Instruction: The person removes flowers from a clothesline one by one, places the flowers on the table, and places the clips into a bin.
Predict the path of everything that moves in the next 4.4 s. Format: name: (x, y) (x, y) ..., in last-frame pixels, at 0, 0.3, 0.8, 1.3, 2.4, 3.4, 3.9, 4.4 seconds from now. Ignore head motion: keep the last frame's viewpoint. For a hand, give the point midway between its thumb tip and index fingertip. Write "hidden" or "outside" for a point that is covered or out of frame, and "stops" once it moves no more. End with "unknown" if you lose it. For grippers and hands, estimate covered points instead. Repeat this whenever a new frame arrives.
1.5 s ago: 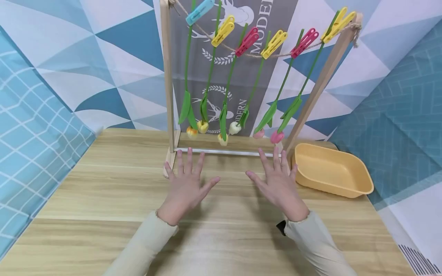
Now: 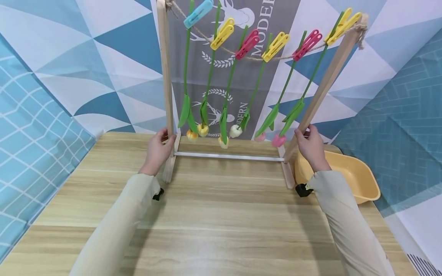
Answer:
left hand: (167, 131) (169, 131) (170, 133) (169, 136) stops
right hand: (300, 125) (298, 126) (298, 127) (298, 128) (299, 130) (299, 132) stops

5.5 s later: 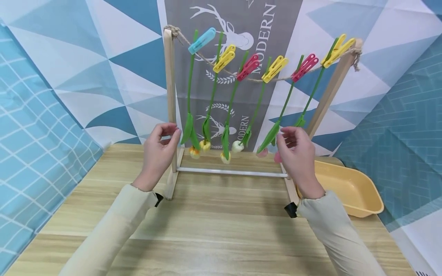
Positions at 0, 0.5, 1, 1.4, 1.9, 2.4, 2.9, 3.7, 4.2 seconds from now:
orange and white tulip: (189, 111) (189, 111) (189, 111) (189, 111) (189, 111) (189, 111) (189, 111) (185, 102) (183, 105)
left hand: (173, 128) (181, 112) (183, 105) (183, 101) (184, 97) (185, 93) stops
right hand: (278, 132) (244, 120) (229, 113) (218, 106) (209, 101) (201, 89) (198, 71) (200, 33) (200, 29)

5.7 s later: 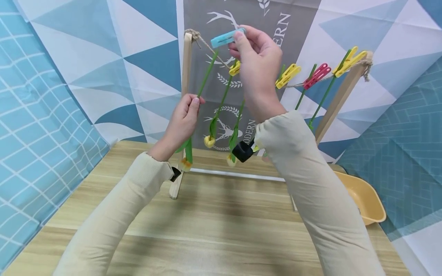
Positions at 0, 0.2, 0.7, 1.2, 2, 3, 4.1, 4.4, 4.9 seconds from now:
light blue clip: (227, 38) (237, 43) (256, 60) (275, 90) (306, 127) (326, 156) (324, 176) (320, 178) (314, 180)
orange and white tulip: (194, 109) (195, 111) (206, 119) (201, 145) (201, 165) (207, 171) (216, 175) (218, 175) (219, 178)
left hand: (197, 100) (199, 105) (208, 120) (219, 143) (225, 166) (229, 170) (235, 176) (235, 178) (234, 180)
right hand: (233, 28) (243, 34) (263, 52) (284, 81) (314, 121) (336, 152) (330, 175) (326, 177) (319, 179)

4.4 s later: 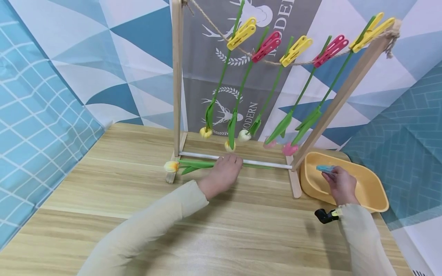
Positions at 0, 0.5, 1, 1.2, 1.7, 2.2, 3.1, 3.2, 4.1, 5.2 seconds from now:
light blue clip: (325, 169) (318, 170) (312, 170) (312, 171) (311, 174) (311, 177) (311, 179) stops
orange and white tulip: (215, 164) (216, 167) (216, 169) (216, 170) (214, 174) (213, 179) (211, 179) (214, 182) stops
left hand: (234, 167) (233, 169) (230, 173) (230, 173) (231, 177) (230, 180) (225, 180) (224, 180) (206, 173) (187, 151)
right hand: (331, 168) (323, 169) (314, 168) (312, 171) (308, 175) (312, 177) (314, 179) (314, 179) (313, 165) (283, 154)

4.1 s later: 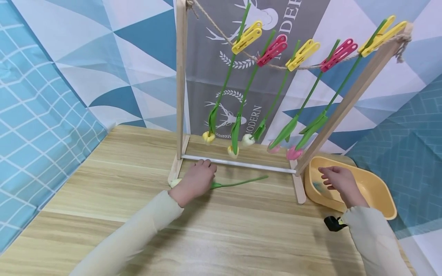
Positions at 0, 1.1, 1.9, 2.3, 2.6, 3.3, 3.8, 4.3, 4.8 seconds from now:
left hand: (208, 176) (190, 154) (192, 138) (197, 125) (198, 120) (207, 103) (214, 91) (218, 80) (224, 65)
right hand: (318, 170) (287, 158) (260, 148) (257, 136) (255, 129) (251, 100) (249, 71) (251, 44) (254, 26)

